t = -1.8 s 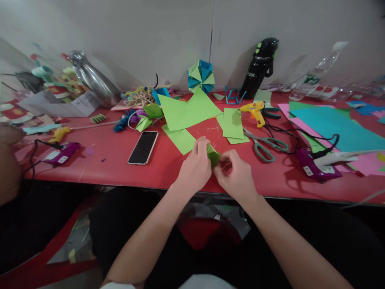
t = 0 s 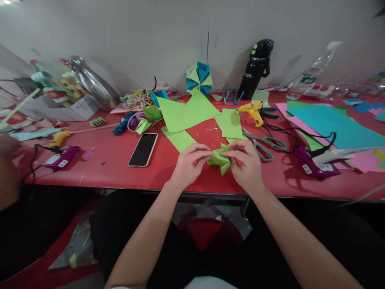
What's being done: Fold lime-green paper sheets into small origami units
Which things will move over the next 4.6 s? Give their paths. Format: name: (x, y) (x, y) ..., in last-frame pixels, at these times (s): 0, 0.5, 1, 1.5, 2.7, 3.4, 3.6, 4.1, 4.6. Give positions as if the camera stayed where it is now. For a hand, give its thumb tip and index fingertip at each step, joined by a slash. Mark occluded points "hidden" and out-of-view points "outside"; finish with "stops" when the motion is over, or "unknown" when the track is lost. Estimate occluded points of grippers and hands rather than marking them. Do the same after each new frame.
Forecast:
folded lime-green origami unit: (220, 159) (220, 159) (220, 158) (220, 156) (223, 159) (224, 164) (223, 165) (223, 169) (221, 170)
left hand: (209, 157)/(215, 155) (213, 159)/(215, 156) (213, 158)/(217, 156) (214, 158)/(214, 156) (215, 156)/(216, 155) (215, 158)/(220, 155) stops
right hand: (232, 154)/(221, 155) (234, 156)/(224, 155) (223, 170)/(218, 156) (225, 161)/(220, 156) (231, 152)/(229, 145) (231, 155)/(227, 158) (229, 156)/(226, 159) (227, 158)/(225, 162) (226, 157)/(224, 163)

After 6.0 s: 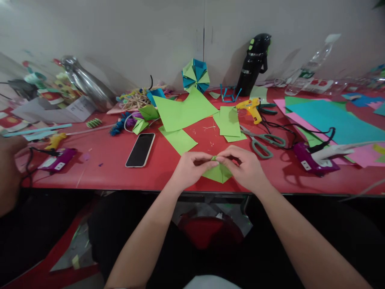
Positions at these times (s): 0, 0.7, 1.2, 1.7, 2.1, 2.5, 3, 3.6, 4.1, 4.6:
folded lime-green origami unit: (218, 170) (215, 145) (214, 145) (216, 148) (214, 148) (217, 156) (217, 157) (215, 157) (215, 152) (221, 155)
left hand: (219, 163)/(218, 160) (204, 149)/(203, 147) (201, 151)/(205, 149) (202, 153)/(206, 153) (202, 152)/(202, 152) (206, 155)/(206, 159) (207, 156)/(208, 151) (206, 155)/(207, 148) (203, 156)/(206, 147) (214, 171)/(219, 165)
right hand: (219, 157)/(218, 160) (229, 150)/(225, 144) (228, 153)/(224, 142) (233, 153)/(228, 146) (233, 151)/(230, 151) (230, 157)/(224, 157) (226, 156)/(220, 158) (226, 156)/(224, 162) (229, 148)/(227, 149) (218, 159)/(220, 141)

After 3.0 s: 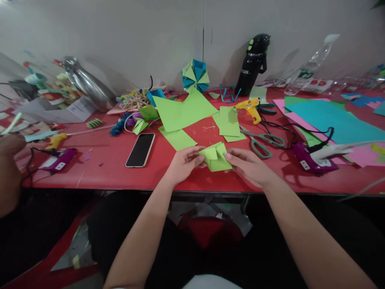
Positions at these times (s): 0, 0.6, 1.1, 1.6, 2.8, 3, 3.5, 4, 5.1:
folded lime-green origami unit: (216, 157) (215, 157) (214, 152) (220, 155) (216, 153) (214, 157) (211, 160) (210, 162) (206, 160)
left hand: (206, 156)/(207, 150) (205, 155)/(206, 147) (202, 155)/(206, 147) (213, 171)/(218, 165) (216, 162)/(219, 149) (208, 149)/(210, 148) (203, 150)/(210, 148) (208, 155)/(210, 150) (201, 155)/(209, 152)
right hand: (225, 155)/(220, 158) (225, 156)/(223, 162) (228, 148)/(226, 148) (217, 158)/(219, 141) (222, 157)/(221, 155) (223, 156)/(219, 155) (220, 157)/(216, 157) (219, 159)/(215, 156) (212, 167)/(212, 155)

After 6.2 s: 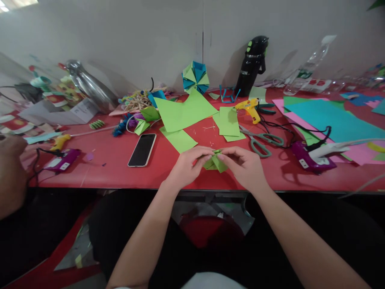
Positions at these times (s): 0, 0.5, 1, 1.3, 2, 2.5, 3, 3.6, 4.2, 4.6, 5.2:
folded lime-green origami unit: (215, 161) (215, 165) (216, 166) (217, 167) (215, 166) (215, 163) (216, 160) (215, 157) (212, 157) (212, 144) (213, 143)
left hand: (210, 157)/(217, 156) (209, 157)/(218, 154) (212, 156)/(218, 155) (212, 158)/(220, 155) (211, 154)/(211, 153) (207, 153)/(206, 151) (202, 151)/(202, 144) (204, 154)/(205, 152) (200, 155)/(203, 155) (199, 156)/(197, 141) (202, 151)/(203, 156)
right hand: (220, 157)/(220, 155) (220, 156)/(221, 156) (220, 156)/(220, 151) (220, 157)/(219, 152) (222, 154)/(221, 149) (225, 151)/(225, 147) (228, 150)/(228, 147) (231, 156)/(230, 153) (225, 159)/(220, 157) (230, 157)/(224, 158) (227, 158)/(222, 161)

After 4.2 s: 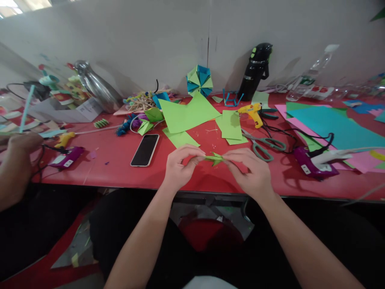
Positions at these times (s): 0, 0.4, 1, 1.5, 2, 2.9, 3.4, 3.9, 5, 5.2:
folded lime-green origami unit: (215, 159) (215, 147) (216, 145) (216, 147) (211, 149) (216, 150) (213, 153) (215, 170) (207, 169) (183, 150)
left hand: (204, 157)/(206, 157) (202, 158)/(201, 143) (206, 153)/(205, 158) (204, 152)/(203, 142) (213, 160)/(209, 150) (215, 158)/(210, 155) (205, 151)/(201, 161) (213, 161)/(217, 163) (202, 164)/(199, 168) (176, 148)/(173, 145)
right hand: (228, 162)/(223, 160) (232, 160)/(227, 160) (230, 161)/(225, 164) (228, 154)/(232, 152) (221, 159)/(225, 158) (213, 166)/(215, 171) (213, 166)/(209, 170) (220, 161)/(217, 159) (216, 164)/(216, 166) (224, 162)/(221, 161)

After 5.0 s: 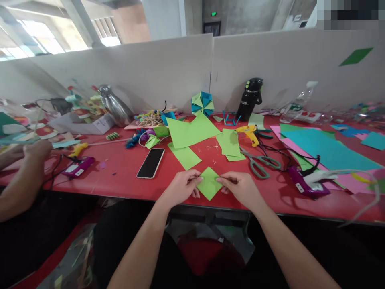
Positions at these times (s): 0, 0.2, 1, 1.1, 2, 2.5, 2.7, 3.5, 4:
folded lime-green origami unit: (209, 183) (187, 164) (161, 130) (161, 130) hidden hidden hidden hidden hidden
large lime-green paper sheet: (191, 131) (191, 131) (191, 128) (191, 128) (204, 148) (190, 146) (180, 133) (177, 122) (176, 123)
large lime-green paper sheet: hidden hidden hidden hidden (207, 168) (209, 165) (210, 167) (202, 179) (206, 177)
left hand: (204, 178)/(202, 181) (182, 162)/(179, 160) (179, 145)/(172, 140) (179, 142)/(172, 137) (180, 142)/(178, 141) (167, 147)/(165, 149) (161, 138)/(161, 136) (165, 130)/(162, 127) (178, 160)/(175, 157)
right hand: (217, 179)/(218, 181) (224, 177)/(222, 176) (215, 180)/(212, 186) (215, 180)/(213, 185) (218, 170)/(219, 162) (224, 169)/(222, 171) (221, 193)/(220, 197) (215, 213)/(215, 216) (216, 202)/(216, 207)

